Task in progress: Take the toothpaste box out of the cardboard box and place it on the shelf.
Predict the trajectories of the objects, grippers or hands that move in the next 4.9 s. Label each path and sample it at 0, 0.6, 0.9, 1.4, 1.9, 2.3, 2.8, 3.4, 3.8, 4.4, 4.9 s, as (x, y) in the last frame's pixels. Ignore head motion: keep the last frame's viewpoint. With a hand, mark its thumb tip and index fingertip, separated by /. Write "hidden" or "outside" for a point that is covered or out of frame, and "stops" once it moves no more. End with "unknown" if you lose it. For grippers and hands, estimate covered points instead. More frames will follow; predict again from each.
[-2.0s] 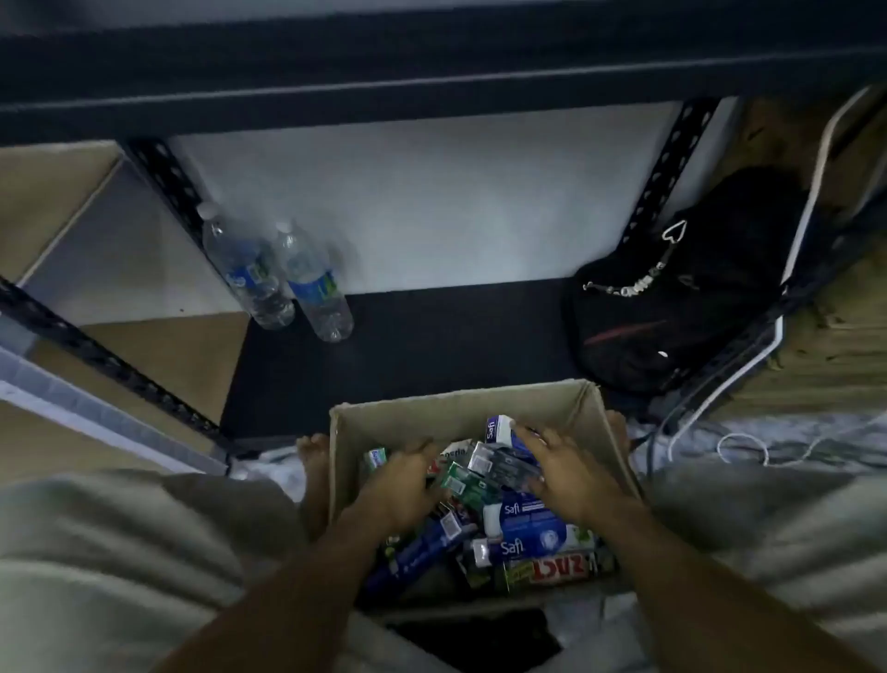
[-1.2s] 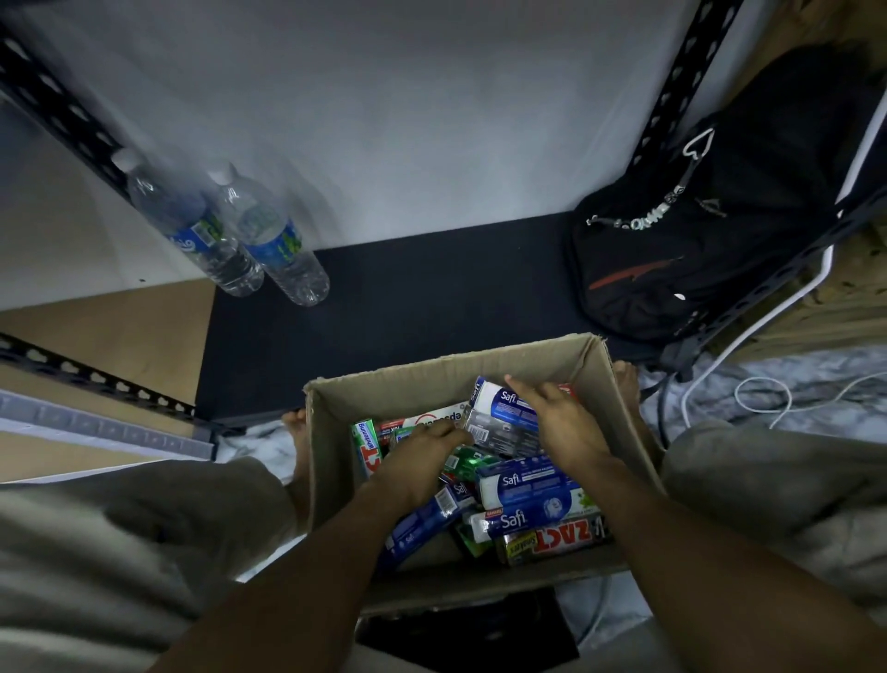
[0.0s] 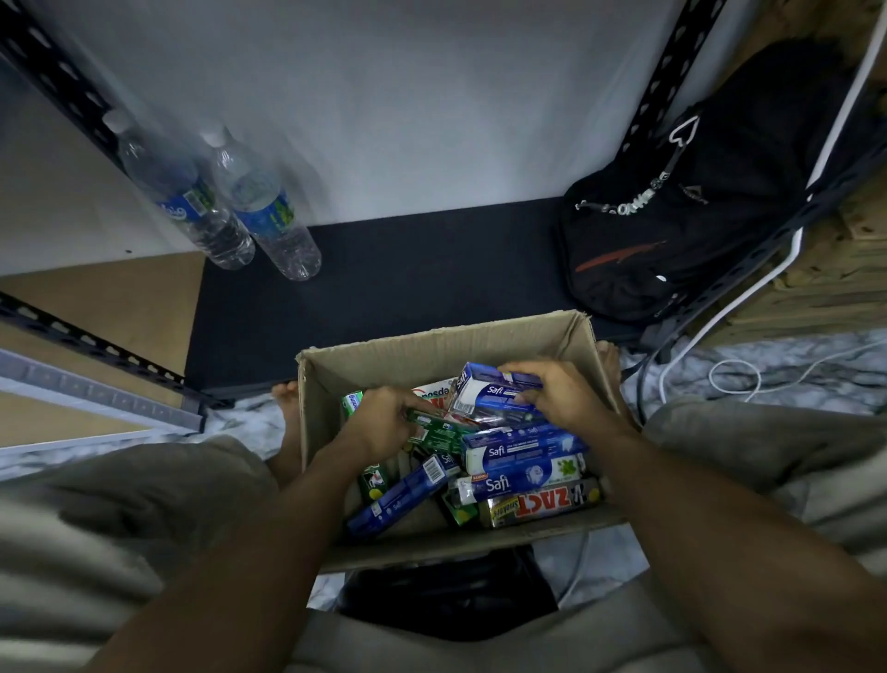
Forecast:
green Zact toothpaste box: (437, 433) (373, 217) hidden outside outside outside outside stops
blue Safi toothpaste box: (502, 393) (597, 151) hidden outside outside outside outside stops
silver Zact Smokers toothpaste box: (493, 398) (493, 398) (493, 398) (493, 398) (493, 398) (493, 398) (493, 398) (493, 398) (493, 398) (493, 398) (483, 377)
left hand: (419, 433)/(438, 409) (295, 257)/(290, 185) unknown
right hand: (521, 398)/(501, 371) (616, 186)/(609, 95) unknown

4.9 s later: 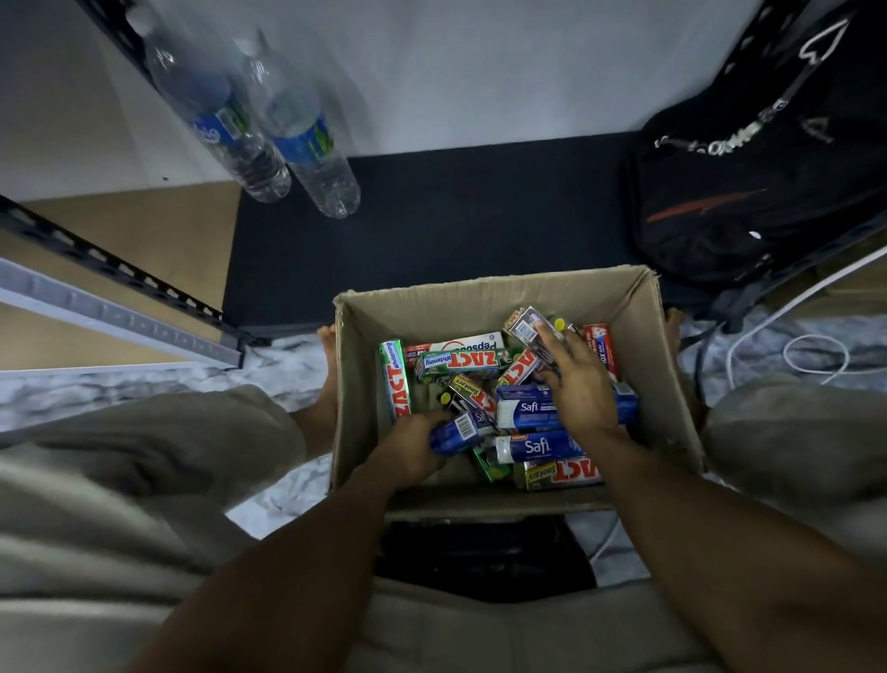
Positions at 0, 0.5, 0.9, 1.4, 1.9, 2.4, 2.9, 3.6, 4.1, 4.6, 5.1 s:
blue Safi toothpaste box: (446, 437) (454, 400) (466, 296) hidden hidden hidden outside outside stops
silver Zact Smokers toothpaste box: (538, 337) (541, 322) (622, 225) hidden hidden hidden outside outside stops
blue Safi toothpaste box: (547, 407) (547, 407) (547, 407) (547, 407) (547, 407) (547, 407) (547, 407) (547, 407) (547, 407) (547, 407) (532, 393)
left hand: (445, 462)/(452, 424) (455, 424)/(456, 374) (459, 327)/(463, 258) unknown
right hand: (554, 376)/(549, 321) (559, 356)/(544, 305) (629, 284)/(635, 191) unknown

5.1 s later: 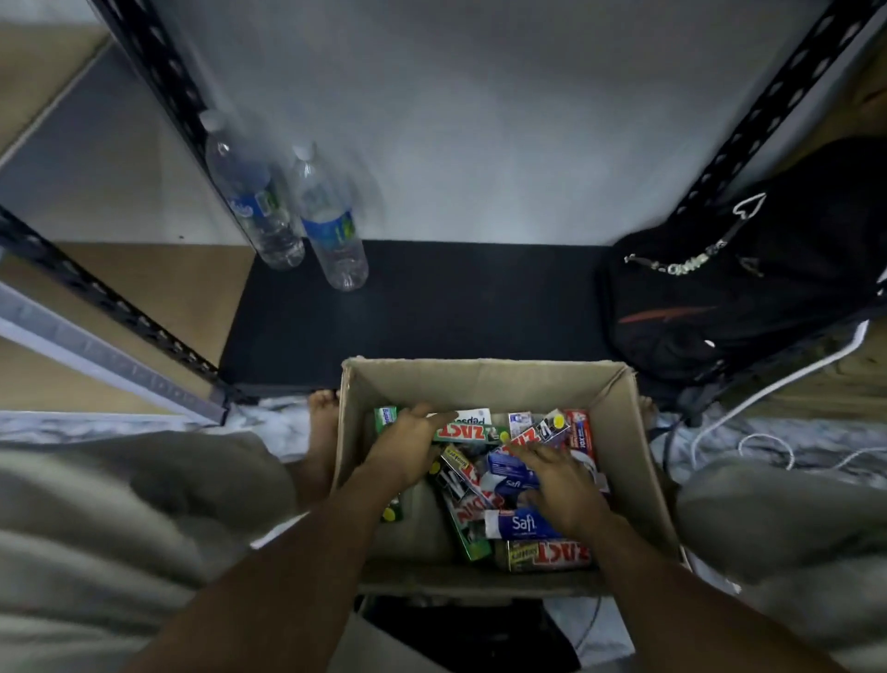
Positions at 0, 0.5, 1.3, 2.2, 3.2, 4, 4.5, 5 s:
green Zact toothpaste box: (460, 432) (468, 429) (492, 375) outside outside outside stops
blue Safi toothpaste box: (520, 472) (522, 476) (589, 409) hidden outside outside stops
left hand: (440, 449)/(455, 408) (438, 440)/(457, 421) (450, 397)/(470, 371) outside outside outside (612, 265)/(642, 131) (483, 457)/(488, 417)
right hand: (522, 496)/(510, 440) (529, 495)/(508, 445) (603, 433)/(585, 368) unknown

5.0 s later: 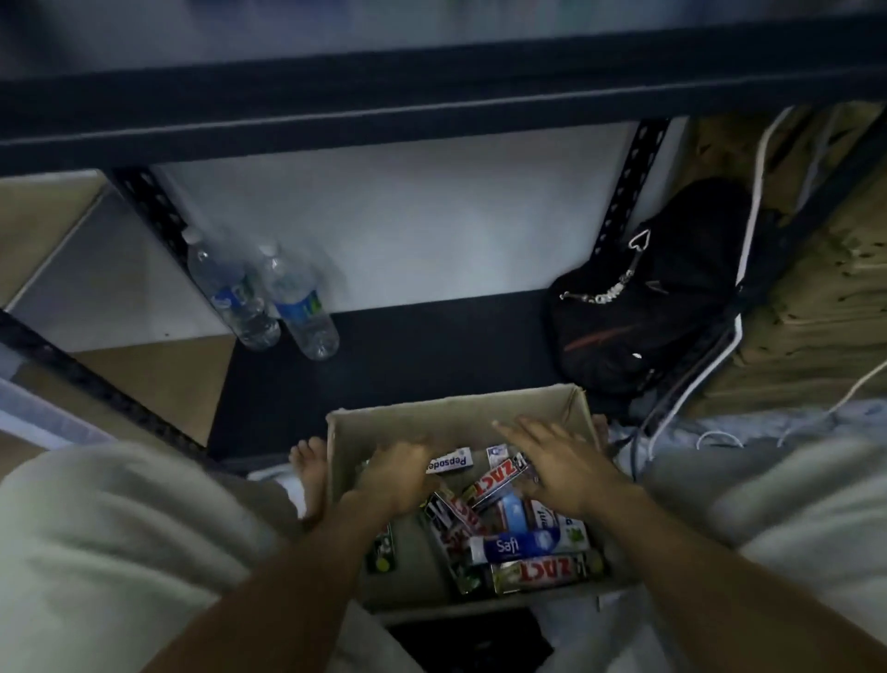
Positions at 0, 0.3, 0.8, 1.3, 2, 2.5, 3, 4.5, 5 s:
silver Zact Smokers toothpaste box: (455, 513) (455, 513) (459, 510) (455, 511) (508, 404) (516, 154) outside outside outside
silver Zact Smokers toothpaste box: (495, 479) (495, 479) (490, 481) (487, 467) (548, 358) (688, 74) outside outside outside
left hand: (448, 481)/(451, 447) (434, 514)/(449, 477) (433, 511)/(446, 482) (435, 517)/(448, 488) (459, 408)/(467, 368) (424, 167)/(425, 76) outside outside (585, 153)/(604, 66)
right hand: (511, 482)/(497, 414) (519, 496)/(502, 440) (519, 482)/(501, 450) (522, 471)/(502, 446) (599, 399)/(592, 346) (774, 126)/(820, 2) outside outside (602, 223)/(641, 124)

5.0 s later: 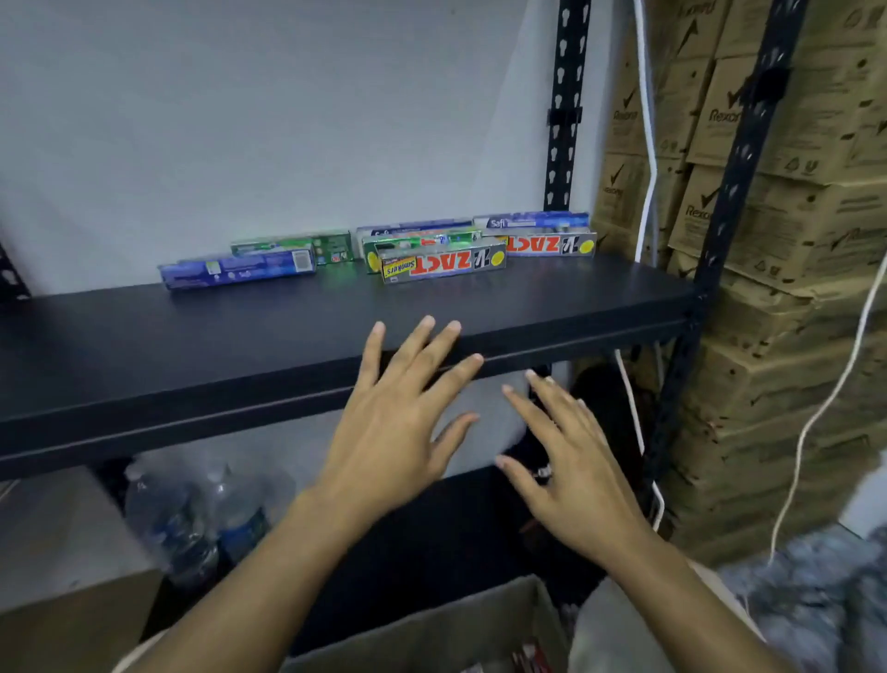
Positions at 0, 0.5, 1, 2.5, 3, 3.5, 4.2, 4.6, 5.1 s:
green Zact toothpaste box: outside outside outside (317, 528) (86, 344) (60, 275) (80, 282) (74, 281) (52, 292)
blue and white Safi mint toothpaste box: outside outside outside (444, 523) (290, 243) (220, 275) (164, 280) (173, 280) (192, 283)
left hand: (473, 416)/(475, 359) (416, 667)/(407, 597) outside (304, 587)/(288, 504) (5, 405)/(36, 310) outside/(27, 253) (20, 296)/(62, 272) (32, 296)/(64, 271) (111, 324)/(110, 316)
right hand: (501, 457)/(510, 386) outside/(470, 653) outside (471, 554)/(459, 484) (328, 262)/(296, 200) (256, 272)/(214, 243) (177, 289)/(149, 273) (202, 291)/(170, 265) (250, 323)/(257, 269)

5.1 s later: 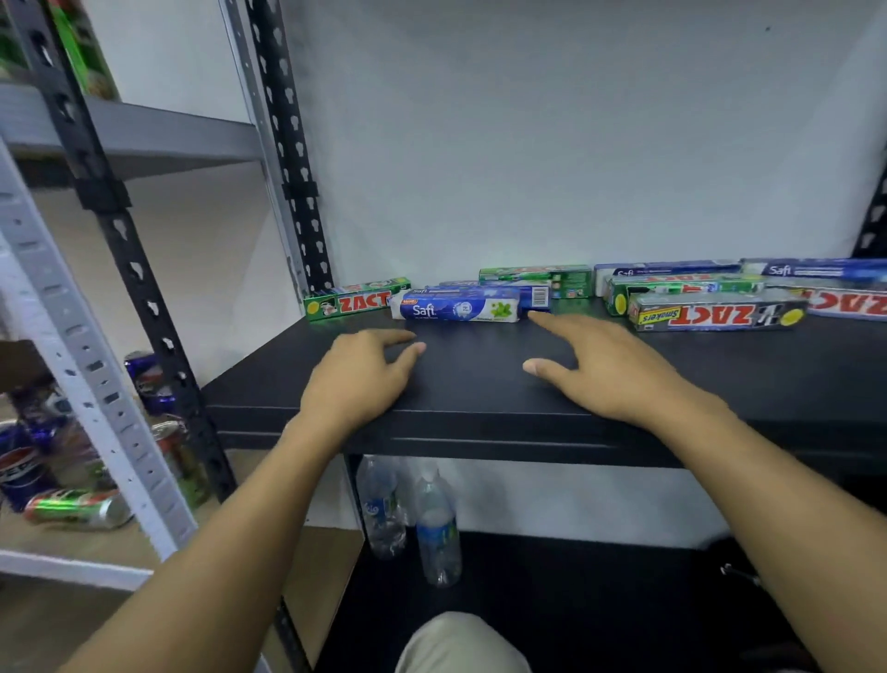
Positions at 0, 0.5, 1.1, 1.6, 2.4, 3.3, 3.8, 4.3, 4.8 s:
green Zact toothpaste box: outside outside outside outside outside outside (631, 528) (421, 333) (340, 305)
light blue and red toothpaste box: outside outside outside outside outside outside (857, 468) (587, 322) (478, 310)
left hand: (422, 344)/(413, 335) (531, 615)/(509, 524) outside outside outside outside/(618, 658) (588, 537)/(629, 445) (383, 335)/(441, 297) (334, 320)/(373, 295)
right hand: (528, 361)/(533, 308) (622, 672)/(608, 581) outside outside outside outside outside/(876, 436) (654, 351)/(587, 305) (527, 320)/(477, 298)

